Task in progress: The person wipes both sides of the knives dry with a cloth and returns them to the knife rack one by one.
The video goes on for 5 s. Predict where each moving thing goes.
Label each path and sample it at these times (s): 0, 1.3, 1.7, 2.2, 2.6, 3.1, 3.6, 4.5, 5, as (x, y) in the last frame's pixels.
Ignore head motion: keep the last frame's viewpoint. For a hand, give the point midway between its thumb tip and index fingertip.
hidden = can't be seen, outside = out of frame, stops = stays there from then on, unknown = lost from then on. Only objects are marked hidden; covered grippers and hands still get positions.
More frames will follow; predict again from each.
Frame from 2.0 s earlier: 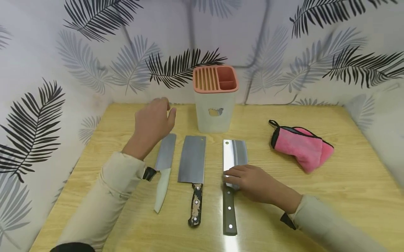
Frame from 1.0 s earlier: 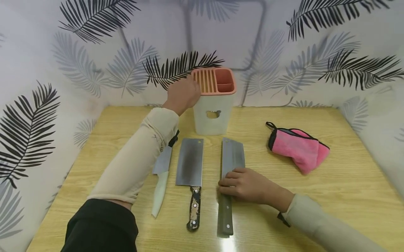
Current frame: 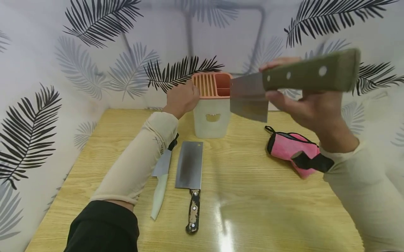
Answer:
cleaver with olive-green handle: (268, 84) (221, 56) (219, 60) (216, 71) (214, 76) (212, 78) stops
cleaver with mottled black handle: (191, 185) (191, 185) (191, 185) (191, 185) (191, 185) (191, 185) (191, 185) (191, 185) (199, 174)
right hand: (260, 86) (221, 54) (218, 61) (215, 73) (214, 80) (218, 80) (203, 159) (196, 187) (198, 174)

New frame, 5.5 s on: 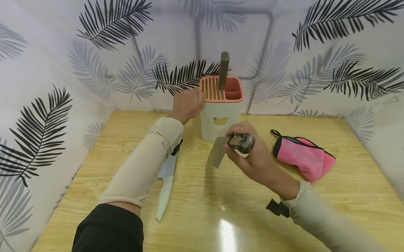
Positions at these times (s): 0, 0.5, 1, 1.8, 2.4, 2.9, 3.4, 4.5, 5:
cleaver with mottled black handle: (229, 146) (245, 67) (223, 63) (219, 70) (217, 69) (215, 76) (215, 79) stops
right hand: (224, 138) (240, 67) (221, 57) (213, 64) (216, 64) (212, 70) (213, 67) (171, 179) (177, 183)

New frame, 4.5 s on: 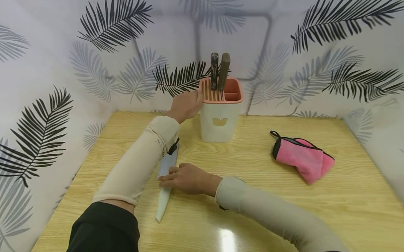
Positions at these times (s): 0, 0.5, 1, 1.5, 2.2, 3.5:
knife with white handle: (167, 178) (174, 181) (194, 183) (232, 127) (232, 48) hidden
right hand: (171, 179) (177, 183) (196, 183) (227, 127) (227, 32) unknown

